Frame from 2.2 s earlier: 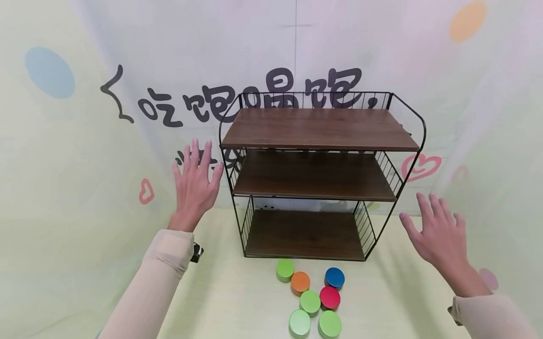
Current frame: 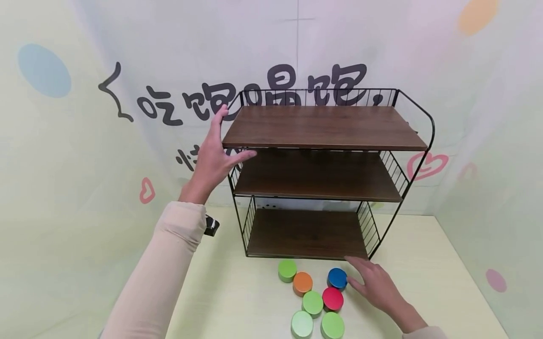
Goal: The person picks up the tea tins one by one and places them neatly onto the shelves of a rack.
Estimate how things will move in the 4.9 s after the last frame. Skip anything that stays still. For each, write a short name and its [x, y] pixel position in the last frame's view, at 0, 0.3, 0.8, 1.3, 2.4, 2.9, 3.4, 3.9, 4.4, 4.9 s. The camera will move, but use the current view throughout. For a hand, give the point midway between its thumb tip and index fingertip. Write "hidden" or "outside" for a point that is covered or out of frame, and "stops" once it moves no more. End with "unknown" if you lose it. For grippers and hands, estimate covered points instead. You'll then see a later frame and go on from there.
blue round tea tin: [337, 279] [337, 279] [337, 278] [338, 278] [345, 262] [349, 252] [358, 236] [362, 223] [369, 204] [382, 176]
right hand: [338, 268] [334, 274] [330, 279] [329, 278] [336, 262] [340, 253] [351, 238] [355, 224] [362, 207] [375, 180]

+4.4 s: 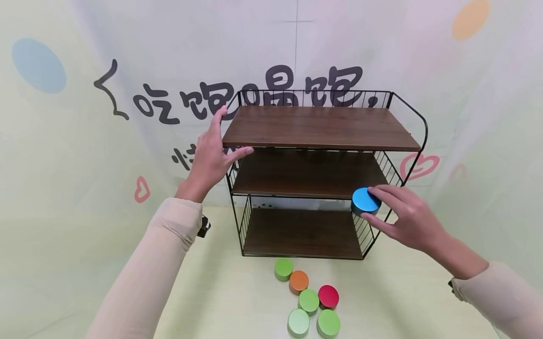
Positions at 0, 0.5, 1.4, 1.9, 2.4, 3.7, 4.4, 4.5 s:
blue round tea tin: [366, 202] [379, 175] [407, 132] stops
right hand: [358, 205] [371, 178] [400, 131] [400, 127] [402, 127] [410, 125] [399, 160] [394, 168]

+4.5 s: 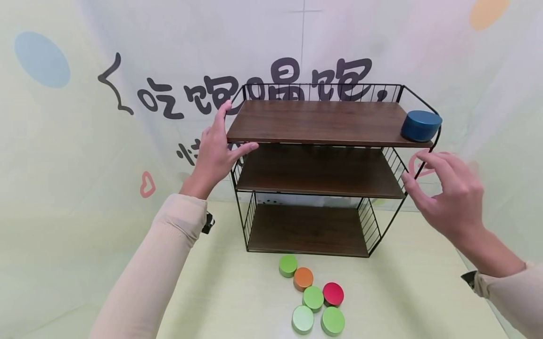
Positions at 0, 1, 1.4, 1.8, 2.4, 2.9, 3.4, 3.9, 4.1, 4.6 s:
right hand: [404, 165] [365, 226] [356, 239] [346, 257] [333, 281] [326, 290] [323, 294] stops

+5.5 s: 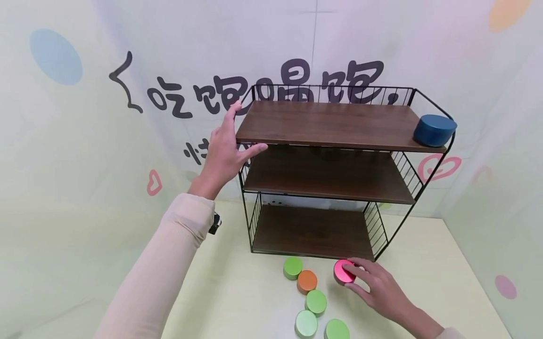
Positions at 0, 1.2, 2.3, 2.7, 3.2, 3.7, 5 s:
red round tea tin: [344, 272] [366, 215] [383, 168] [389, 156] [401, 135] [403, 129] [401, 130]
right hand: [335, 276] [358, 223] [376, 178] [382, 166] [394, 144] [396, 132] [394, 128]

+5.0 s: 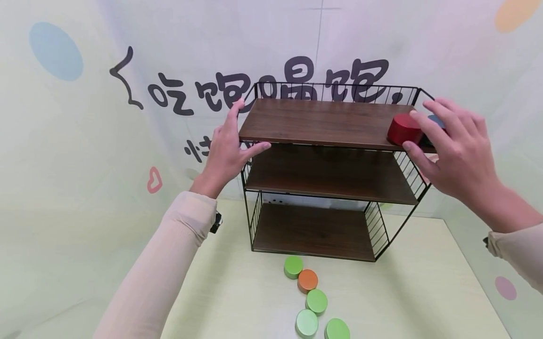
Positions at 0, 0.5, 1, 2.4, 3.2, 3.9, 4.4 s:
right hand: [401, 128] [393, 157] [378, 190] [344, 261] [325, 305] [324, 325] [325, 333]

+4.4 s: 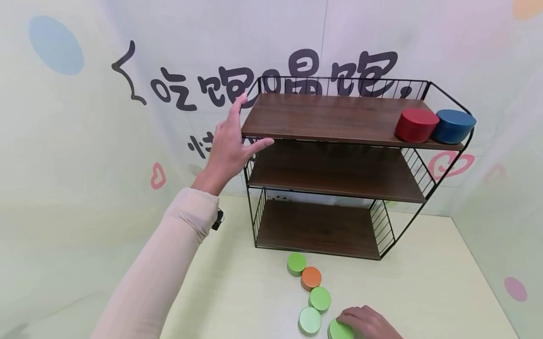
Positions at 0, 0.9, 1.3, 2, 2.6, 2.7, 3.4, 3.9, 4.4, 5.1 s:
green round tea tin: [341, 331] [344, 326] [348, 318] [356, 300] [359, 285] [360, 282] [368, 247] [376, 223] [381, 200] [387, 163]
right hand: [328, 332] [331, 329] [335, 317] [343, 300] [345, 284] [346, 281] [355, 247] [360, 224] [364, 202] [372, 164]

